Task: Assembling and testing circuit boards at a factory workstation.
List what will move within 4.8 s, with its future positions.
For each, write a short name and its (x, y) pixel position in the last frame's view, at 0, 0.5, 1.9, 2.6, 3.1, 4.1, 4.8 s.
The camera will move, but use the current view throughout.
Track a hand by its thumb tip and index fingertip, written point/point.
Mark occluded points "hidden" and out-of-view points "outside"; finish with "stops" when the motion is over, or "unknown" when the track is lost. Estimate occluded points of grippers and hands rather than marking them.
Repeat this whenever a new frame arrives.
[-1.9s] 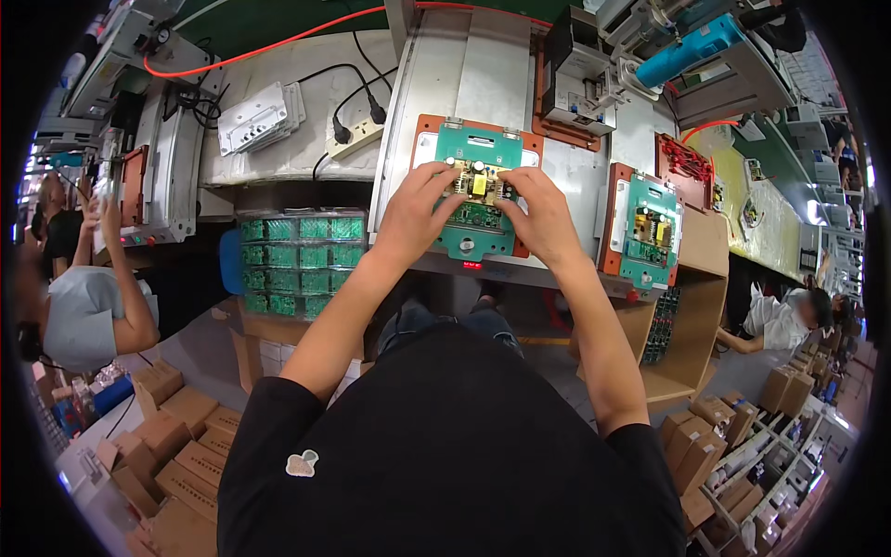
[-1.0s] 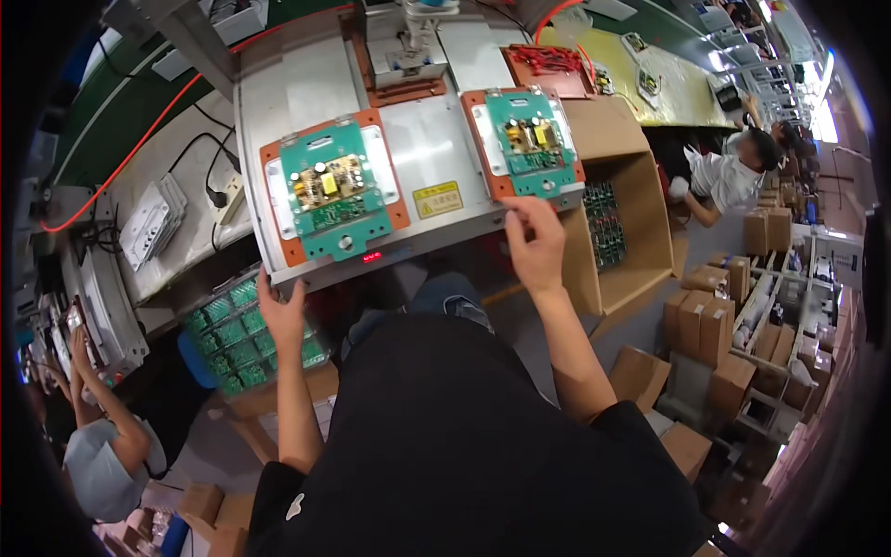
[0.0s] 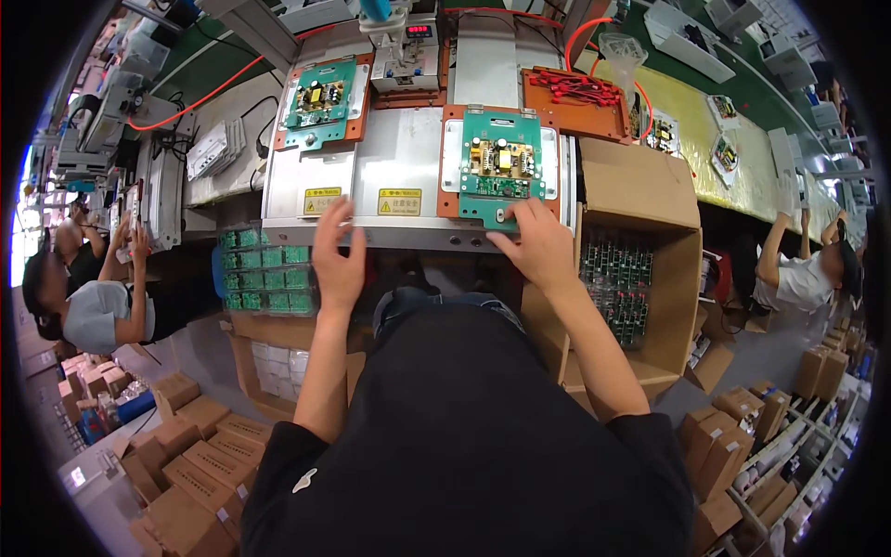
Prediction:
white housing with circuit boards: (500, 162) (500, 162) (431, 199) (438, 150) (430, 132) (532, 213) (731, 197)
green hinged fixture lid: (500, 164) (508, 66) (664, 61) stops
short red connector wire: hidden hidden hidden (591, 90) (511, 142) (581, 263) hidden
left hand: (357, 229)/(349, 202) (388, 237)/(394, 223) (390, 250)/(384, 218) (421, 201)/(409, 169) (443, 212)/(404, 171) (503, 240)/(499, 213) (430, 259)/(444, 229)
right hand: (495, 226)/(516, 225) (525, 12)/(541, 2) (560, 114)/(564, 108) (590, 67)/(572, 62) (518, 152)/(513, 137) (571, 250)/(560, 228) (710, 218)/(699, 211)

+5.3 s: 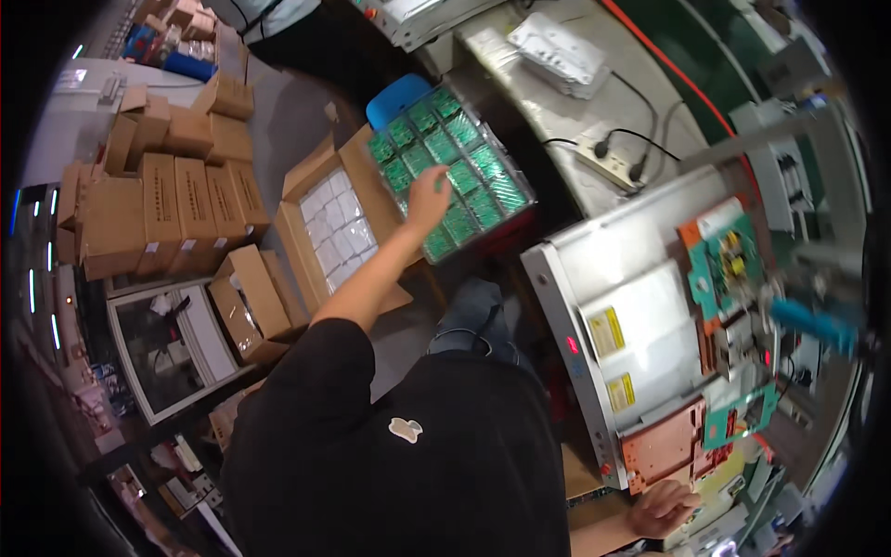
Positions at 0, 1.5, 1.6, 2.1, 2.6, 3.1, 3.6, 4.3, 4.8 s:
white plastic housing plate: (557, 50) (656, 477) (667, 473) (669, 455) (684, 512) stops
narrow green circuit board: hidden hidden hidden hidden hidden hidden hidden (641, 486) (664, 458)
left hand: (449, 180)/(444, 167) (614, 465)/(627, 481) (620, 456)/(633, 467) (589, 341)/(630, 359) (609, 327)/(651, 346) (619, 329)/(654, 335) (602, 392)/(628, 394) (633, 481)/(639, 472) (675, 444)/(665, 446)
right hand: (690, 510)/(676, 503) (575, 541)/(582, 532) (576, 552)/(583, 544) (598, 486)/(604, 480) (581, 476)/(585, 471) (540, 477)/(543, 476) (525, 482)/(527, 483) (627, 490)/(635, 481) (662, 475)/(671, 466)

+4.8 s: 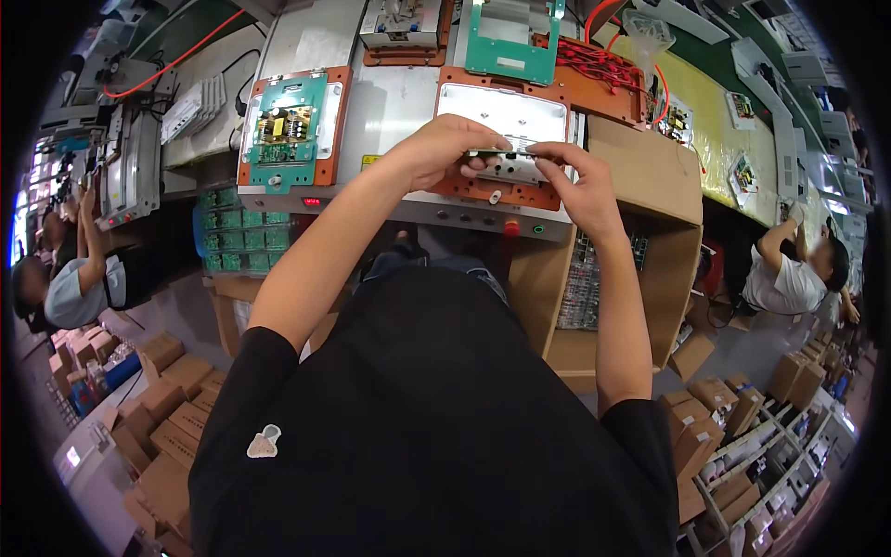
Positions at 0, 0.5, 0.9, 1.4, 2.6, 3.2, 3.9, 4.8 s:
green hinged fixture lid: (514, 35) (514, 35) (514, 35) (514, 35) (443, 155) (496, 141) stops
narrow green circuit board: (501, 153) (497, 145) (488, 149) (467, 175) stops
left hand: (494, 135)/(504, 148) (461, 144)/(466, 129) (453, 146)/(457, 133) (482, 196)/(477, 173) (410, 235)/(416, 220) (249, 281)/(260, 261) (222, 309)/(226, 286) (222, 309)/(231, 290)
right hand: (541, 165)/(536, 150) (524, 133)/(516, 134) (516, 140)/(512, 141) (547, 60)/(553, 46) (455, 244)/(443, 231) (576, 82)/(577, 76) (455, 47)/(454, 41) outside

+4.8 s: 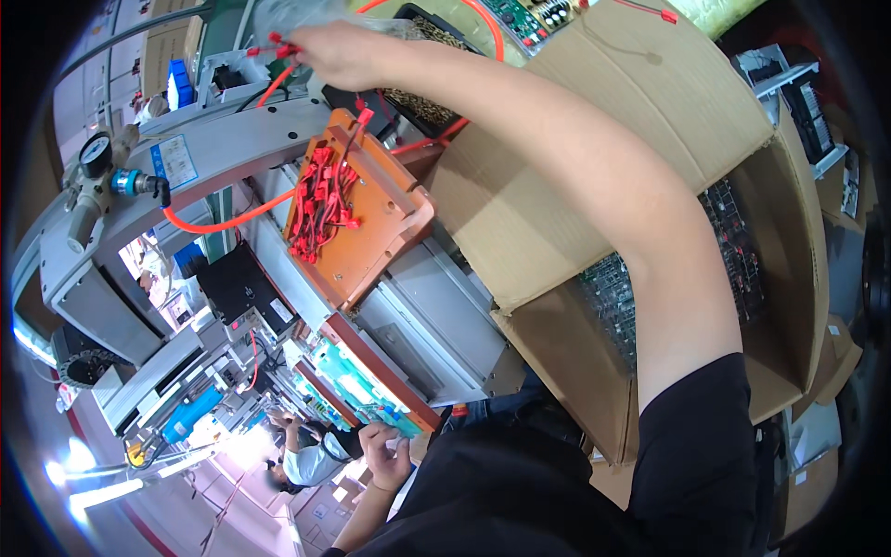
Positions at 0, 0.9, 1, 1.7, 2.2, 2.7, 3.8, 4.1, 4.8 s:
bunch of red connector wires: (274, 49) outside outside (380, 198) stops
left hand: (398, 441)/(392, 433) (461, 400)/(450, 392) (468, 394)/(457, 385) (469, 398)/(461, 389) (467, 409)/(459, 402) (435, 418)/(427, 410) (438, 412)/(428, 404) (448, 406)/(440, 399) (485, 391)/(477, 382)
right hand: (301, 65)/(294, 54) outside (416, 4)/outside (417, 44)/(409, 49) (486, 103)/(488, 89) (477, 106)/(444, 101) (484, 117)/(447, 113) (437, 88)/(444, 111) (526, 62)/(491, 58)

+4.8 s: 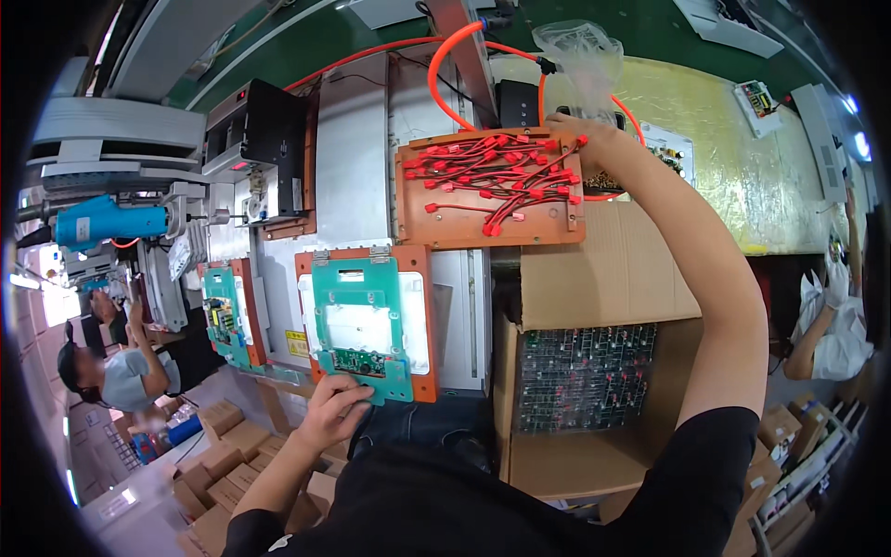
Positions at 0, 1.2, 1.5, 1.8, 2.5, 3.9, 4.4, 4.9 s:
yellow power circuit board: hidden hidden hidden hidden (260, 352) (314, 339) (262, 258) (262, 258)
short red connector wire: hidden hidden hidden (739, 227) hidden (461, 238) (572, 281) (557, 324)
left hand: (365, 403)/(369, 392) (445, 364)/(444, 342) (407, 342)/(399, 329) (310, 328)/(302, 324) (291, 342)/(293, 340) (405, 292)/(405, 277) (419, 333)/(398, 302) (413, 324)/(398, 299)
right hand: (562, 179)/(541, 156) (638, 65)/(629, 61) (757, 131)/(751, 114) (732, 275)/(707, 236) (312, 375)/(314, 370) (453, 286)/(463, 254) (571, 321)/(569, 280) (564, 362)/(575, 301)

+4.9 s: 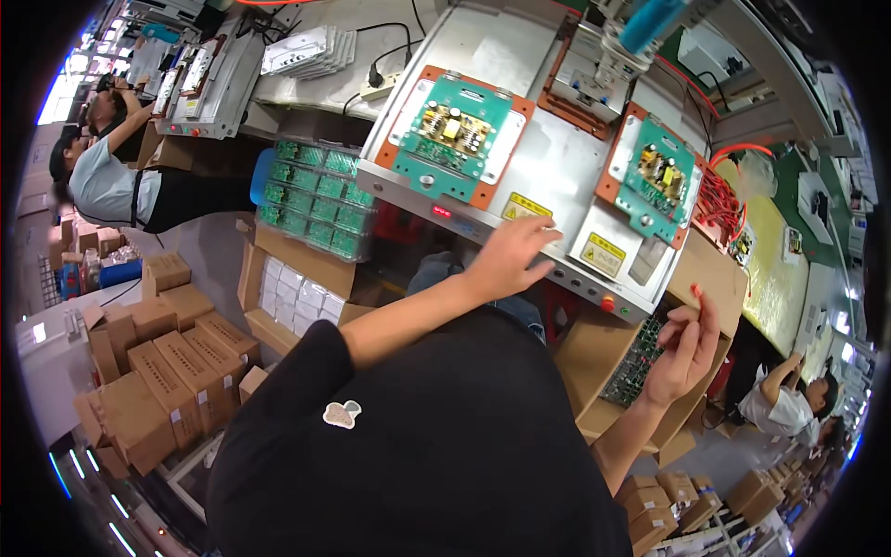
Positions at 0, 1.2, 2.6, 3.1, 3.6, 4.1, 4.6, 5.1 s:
white housing with circuit boards: (454, 135) (454, 135) (531, 177) (565, 226) (584, 257) (735, 321) hidden hidden
yellow power circuit board: (454, 128) (454, 128) (533, 215) (565, 242) (585, 258) (741, 319) hidden hidden
short red connector wire: (696, 298) (530, 140) (582, 254) (590, 281) (576, 300) hidden hidden hidden
left hand: (542, 260)/(548, 234) (421, 143)/(429, 133) (506, 239)/(506, 191) unknown
right hand: (695, 321)/(708, 289) (540, 140)/(545, 125) (586, 265)/(591, 254) (594, 288)/(606, 281) (605, 308)/(609, 283) (723, 341)/(720, 321) (682, 366)/(679, 364) (642, 430)/(643, 423)

